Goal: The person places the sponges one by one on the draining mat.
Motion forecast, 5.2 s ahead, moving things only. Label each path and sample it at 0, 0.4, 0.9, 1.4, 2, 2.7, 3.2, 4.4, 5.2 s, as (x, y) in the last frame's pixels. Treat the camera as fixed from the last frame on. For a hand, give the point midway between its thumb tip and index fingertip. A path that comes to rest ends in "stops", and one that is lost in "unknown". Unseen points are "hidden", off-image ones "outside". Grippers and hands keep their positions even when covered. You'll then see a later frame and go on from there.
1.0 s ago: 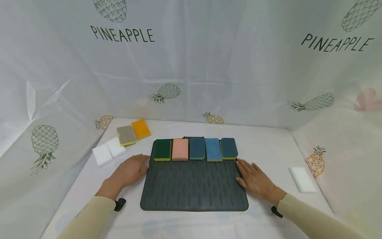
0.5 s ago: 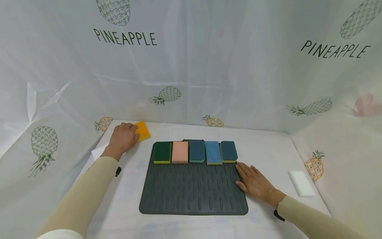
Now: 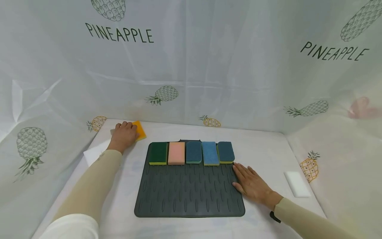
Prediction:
orange sponge: (138, 130) (139, 129) (139, 129) (139, 129) (140, 128) (140, 129) (139, 129) (144, 164) (155, 184)
left hand: (134, 133) (133, 131) (133, 130) (133, 129) (134, 129) (133, 128) (134, 130) (140, 166) (153, 186)

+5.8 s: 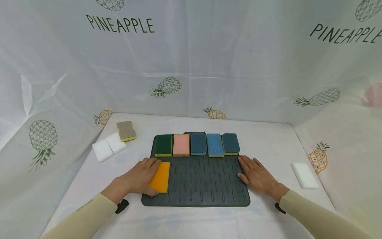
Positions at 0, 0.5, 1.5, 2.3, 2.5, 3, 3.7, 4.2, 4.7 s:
orange sponge: (161, 177) (162, 178) (162, 184) stops
gray and yellow sponge: (126, 130) (126, 130) (129, 131) (129, 131) (129, 131) (130, 131) (129, 132) (131, 132) (141, 132)
left hand: (158, 179) (159, 178) (127, 129) (124, 132) (125, 129) (125, 129) (123, 132) (125, 133) (136, 135)

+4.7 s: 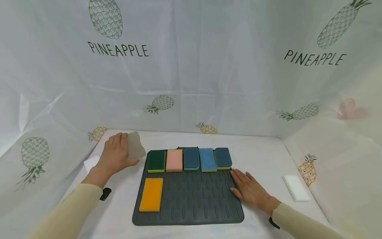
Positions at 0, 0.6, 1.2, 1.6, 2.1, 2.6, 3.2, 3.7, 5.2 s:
gray and yellow sponge: (135, 145) (153, 165) (168, 189) (171, 187) (170, 188) (171, 189) (168, 185) stops
left hand: (130, 149) (151, 166) (170, 190) (173, 193) (172, 194) (173, 194) (153, 170) (117, 153) (114, 153)

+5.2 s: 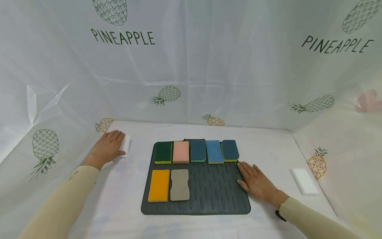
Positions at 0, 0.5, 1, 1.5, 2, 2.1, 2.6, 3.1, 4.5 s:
white sponge: (125, 145) (122, 147) (127, 136) (143, 136) (170, 149) (176, 153) (201, 172) (205, 183) (203, 184)
left hand: (122, 145) (117, 147) (122, 137) (139, 138) (167, 150) (174, 154) (200, 174) (206, 185) (203, 187)

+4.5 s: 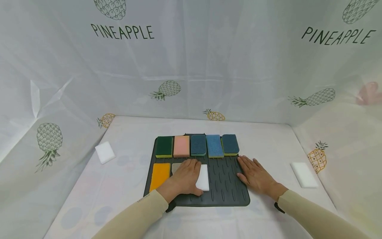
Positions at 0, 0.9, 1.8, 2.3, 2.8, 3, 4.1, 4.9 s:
white sponge: (104, 152) (104, 152) (106, 152) (107, 151) (107, 151) (106, 151) (118, 144) (160, 147)
left hand: (203, 180) (192, 160) (112, 144) (100, 152) (99, 152) (98, 152) (112, 147) (157, 149)

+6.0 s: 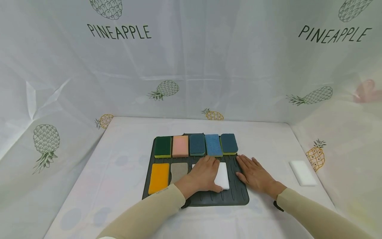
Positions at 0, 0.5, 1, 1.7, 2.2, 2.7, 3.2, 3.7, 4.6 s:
left hand: (222, 177) (221, 181) (221, 181) (220, 180) (202, 161) (152, 154) (148, 168) stops

